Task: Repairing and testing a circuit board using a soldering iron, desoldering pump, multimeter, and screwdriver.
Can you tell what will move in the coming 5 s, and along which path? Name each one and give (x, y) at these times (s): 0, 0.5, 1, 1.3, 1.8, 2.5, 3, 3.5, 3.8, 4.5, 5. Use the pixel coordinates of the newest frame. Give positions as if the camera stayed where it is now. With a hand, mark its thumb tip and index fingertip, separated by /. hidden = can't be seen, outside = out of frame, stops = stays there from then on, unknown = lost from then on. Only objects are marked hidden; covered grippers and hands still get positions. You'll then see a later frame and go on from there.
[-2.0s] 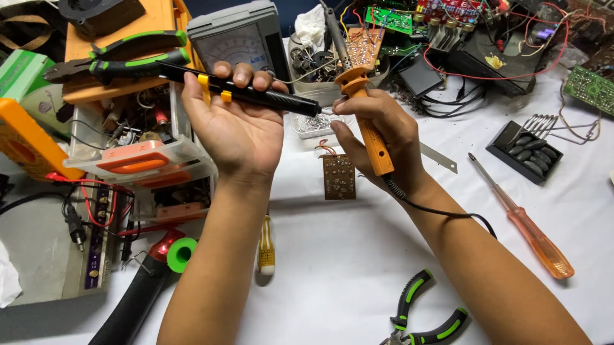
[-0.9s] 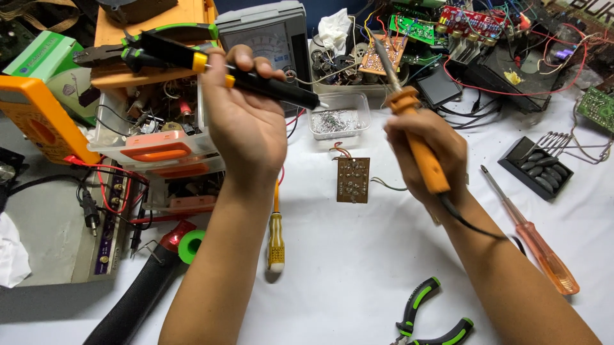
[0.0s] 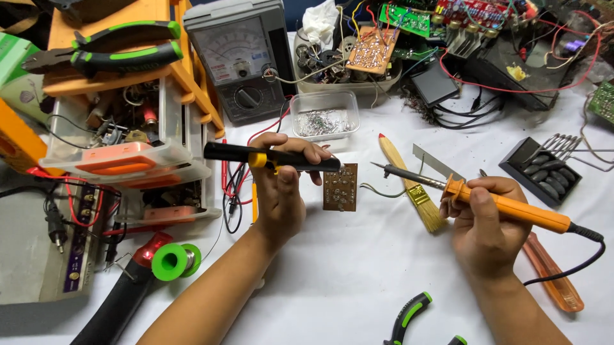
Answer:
orange-handled soldering iron: (475, 196) (456, 199) (447, 203) (441, 201) stops
left hand: (285, 172)/(286, 145) (286, 181)/(291, 157) (296, 178)/(296, 156) (295, 179)/(297, 158) (294, 180)/(294, 159) (285, 176)/(283, 156) (281, 173)/(279, 153) (280, 173)/(279, 153) (279, 171)/(280, 152) (289, 168)/(285, 155) (290, 169)/(287, 153)
right hand: (477, 191)/(474, 186) (455, 193)/(453, 190) (445, 194)/(444, 194) (440, 195)/(440, 194) (439, 192)/(438, 192) (439, 188)/(439, 190) (440, 190)/(440, 190) (439, 190)/(439, 189) stops

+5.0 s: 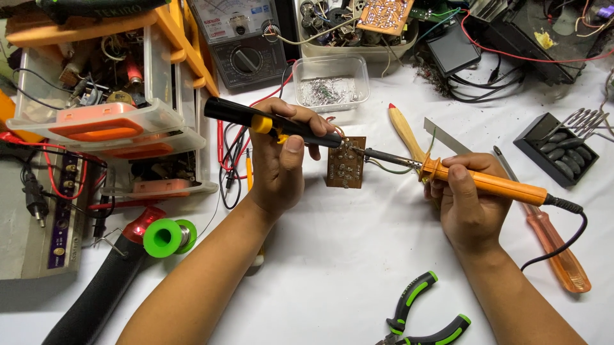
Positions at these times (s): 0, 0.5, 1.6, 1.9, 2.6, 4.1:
black and yellow desoldering pump: (274, 125) (274, 124) (274, 123) (275, 123) (307, 148) (305, 149)
left hand: (297, 135)/(293, 118) (295, 135)/(294, 121) (295, 134)/(291, 118) (296, 134)/(292, 117) (327, 163)/(326, 135) (331, 161)/(327, 141)

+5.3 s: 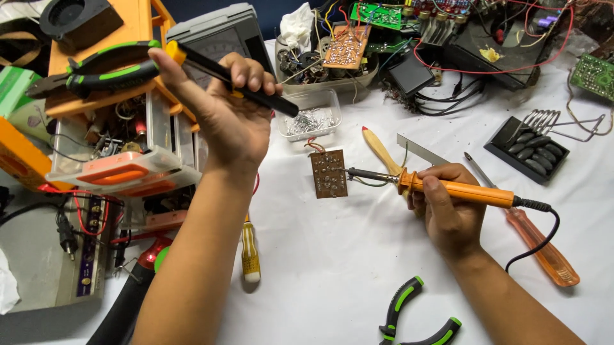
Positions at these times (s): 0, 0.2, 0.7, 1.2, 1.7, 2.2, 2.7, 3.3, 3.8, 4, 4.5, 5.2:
black and yellow desoldering pump: (233, 80) (231, 78) (227, 76) (217, 82) (205, 91) (200, 93) (185, 93) (162, 96) (182, 95) (183, 95) (161, 91) (145, 95)
orange-handled soldering iron: (430, 186) (429, 186) (429, 186) (448, 170) (335, 94) (331, 88) (328, 82) (321, 83) (311, 78) (311, 80) (319, 76) (373, 113)
left hand: (154, 68)/(235, 86) (194, 61)/(231, 78) (208, 64)/(229, 74) (201, 72)/(212, 66) (170, 84)/(186, 72) (162, 84)/(179, 71) (139, 85)/(160, 78) (117, 87)/(142, 82) (133, 85)/(157, 79) (135, 85)/(157, 79) (109, 84)/(136, 77) (113, 90)/(134, 72)
right hand: (430, 178)/(425, 178) (427, 178)/(423, 178) (428, 178)/(424, 177) (447, 176)/(443, 163) (308, 123)/(315, 107) (301, 114)/(307, 100) (304, 112)/(310, 96) (307, 96)/(306, 92) (289, 105)/(294, 94) (287, 103)/(292, 95) (298, 101)/(299, 92) (359, 131)/(371, 112)

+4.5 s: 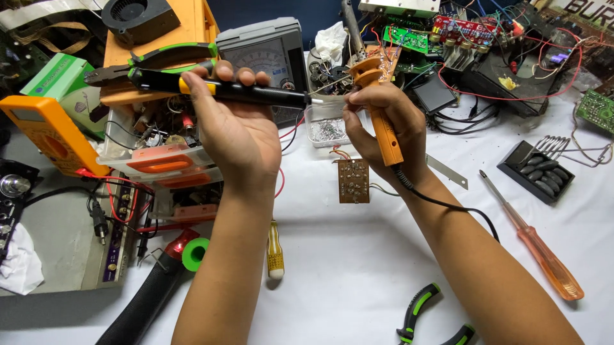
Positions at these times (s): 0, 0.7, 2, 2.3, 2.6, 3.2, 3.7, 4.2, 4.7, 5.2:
black and yellow desoldering pump: (226, 90) (219, 92) (290, 147) (284, 146) (282, 145) (286, 145) stops
orange-handled soldering iron: (372, 89) (416, 126) (456, 183) (446, 186) (441, 187) stops
left hand: (184, 79)/(208, 75) (195, 85)/(211, 70) (299, 156)/(292, 128) (294, 155)/(288, 126) (294, 154)/(290, 128) (297, 153)/(295, 128) stops
right hand: (347, 110)/(354, 102) (401, 141)/(414, 125) (458, 175)/(455, 176) (444, 179)/(445, 181) (439, 180)/(439, 182) stops

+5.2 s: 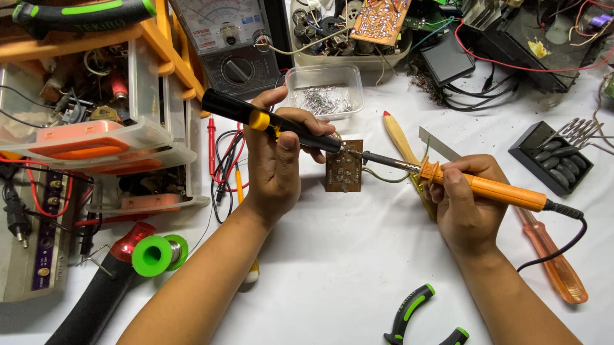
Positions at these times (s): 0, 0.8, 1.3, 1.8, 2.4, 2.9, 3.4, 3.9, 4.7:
left hand: (287, 138)/(283, 98) (287, 137)/(283, 97) (287, 139)/(283, 98) (285, 137)/(283, 98) (289, 138)/(284, 98) (289, 139)/(284, 99) (287, 138)/(285, 97) (288, 139)/(284, 99) (278, 138)/(278, 118)

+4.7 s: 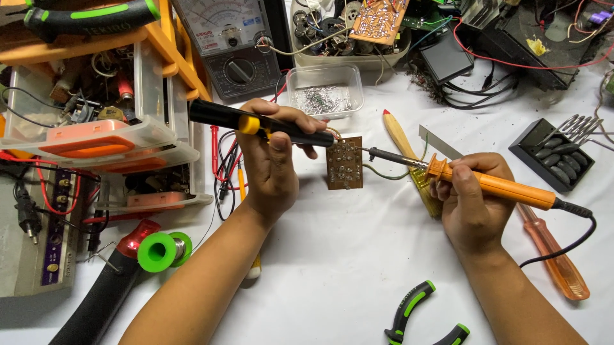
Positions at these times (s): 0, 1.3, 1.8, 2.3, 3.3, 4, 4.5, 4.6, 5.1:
black and yellow desoldering pump: (263, 126) (244, 125) (253, 118) (257, 117) (258, 119) (263, 122) (251, 119) (252, 120) (264, 126)
orange-handled soldering iron: (460, 177) (465, 138) (445, 152) (444, 154) (446, 155) (462, 159) (455, 161) (455, 161) (462, 156)
left hand: (277, 135)/(278, 116) (256, 138)/(258, 112) (269, 132)/(267, 109) (274, 131)/(272, 109) (275, 134)/(272, 111) (279, 139)/(277, 116) (266, 133)/(268, 112) (266, 134)/(268, 112) (293, 128)/(285, 117)
right hand: (461, 167)/(461, 168) (470, 126)/(471, 137) (449, 144)/(445, 148) (443, 146)/(441, 149) (446, 147)/(445, 152) (470, 151)/(467, 157) (456, 151)/(457, 159) (459, 151)/(456, 157) (472, 144)/(470, 152)

